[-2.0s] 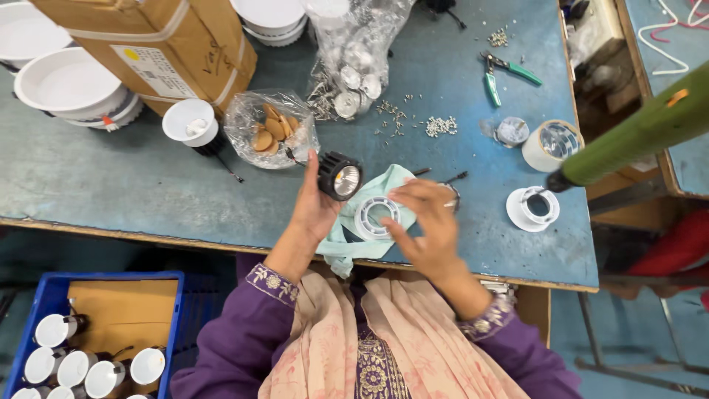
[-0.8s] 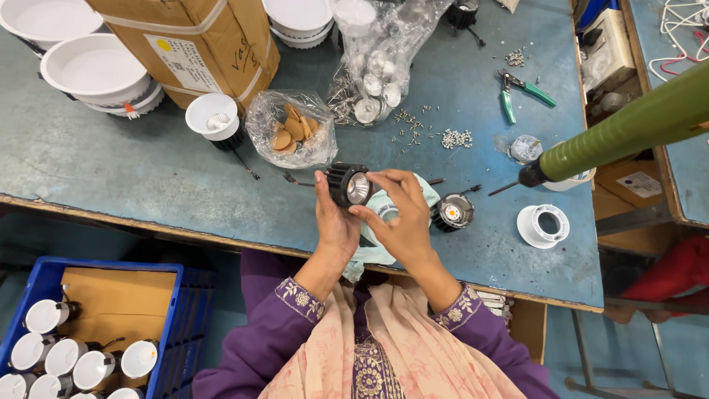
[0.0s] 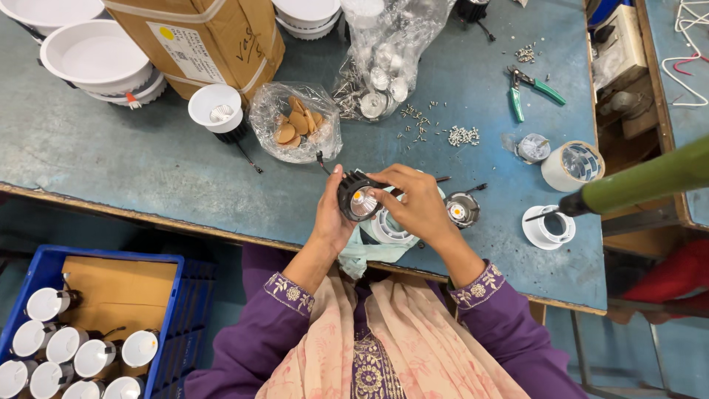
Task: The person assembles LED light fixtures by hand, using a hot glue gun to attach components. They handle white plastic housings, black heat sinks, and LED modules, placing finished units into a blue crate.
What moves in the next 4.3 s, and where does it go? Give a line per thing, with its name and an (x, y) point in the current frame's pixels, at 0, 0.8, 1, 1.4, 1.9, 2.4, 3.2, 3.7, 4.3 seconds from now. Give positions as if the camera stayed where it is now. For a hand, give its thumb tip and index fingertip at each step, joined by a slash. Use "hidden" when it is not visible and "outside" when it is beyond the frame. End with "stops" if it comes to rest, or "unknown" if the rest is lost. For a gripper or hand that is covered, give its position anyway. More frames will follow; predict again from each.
left hand: (334, 169)/(353, 176) (323, 173)/(337, 166) (326, 175)/(336, 167) (332, 180)/(339, 171) (335, 180)/(341, 172) (316, 170)/(341, 173) (317, 174)/(340, 176) (321, 176)/(343, 180) (325, 167)/(342, 172)
right hand: (372, 192)/(370, 175) (357, 204)/(370, 181) (359, 207)/(368, 183) (362, 208)/(372, 189) (363, 208)/(373, 191) (348, 221)/(360, 191) (347, 228)/(363, 195) (356, 221)/(355, 194) (354, 217)/(360, 194)

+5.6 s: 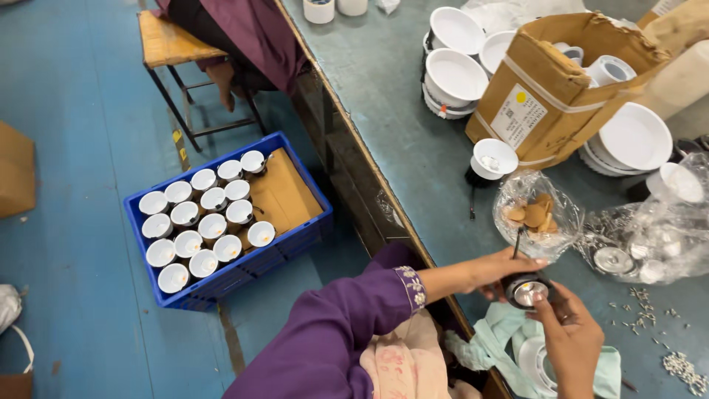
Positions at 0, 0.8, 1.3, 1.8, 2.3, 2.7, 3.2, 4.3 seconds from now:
black finned LED heat sink with wire: (526, 288) (538, 293) (511, 304) (506, 311) (498, 316) (492, 325) (493, 327) (498, 318)
small silver reflector cup: (531, 293) (549, 301) (524, 317) (510, 315) (501, 321) (495, 332) (495, 333) (502, 322)
left hand: (540, 260)/(533, 273) (537, 270)/(526, 267) (470, 317)/(497, 243) (498, 344)/(531, 269) (492, 348)/(526, 277) (484, 345)/(519, 312) (478, 340)/(515, 311) (485, 340)/(514, 300)
right hand: (541, 298)/(549, 283) (549, 309)/(549, 299) (527, 322)/(526, 316) (479, 348)/(538, 320) (471, 346)/(501, 309) (467, 345)/(503, 322) (468, 348)/(504, 322) (471, 340)/(511, 308)

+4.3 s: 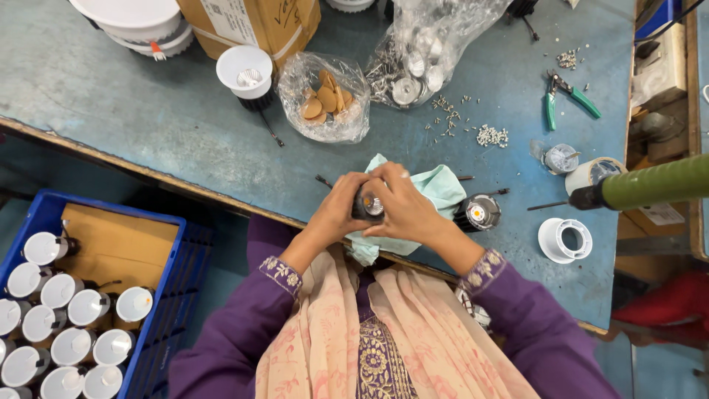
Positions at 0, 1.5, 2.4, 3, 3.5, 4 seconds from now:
black finned LED heat sink with wire: (369, 202) (369, 209) (371, 206) (364, 206) (384, 201) (444, 153)
small silver reflector cup: (373, 203) (397, 184) outside hidden hidden hidden
left hand: (375, 223)/(371, 178) (378, 230)/(372, 184) (381, 225)/(372, 182) (376, 228)/(366, 183) (378, 205)/(383, 173) (346, 204)/(327, 166)
right hand: (363, 235)/(369, 190) (405, 190)/(393, 170) outside (437, 235)/(442, 216) (368, 230)/(402, 175) (427, 168)/(461, 134)

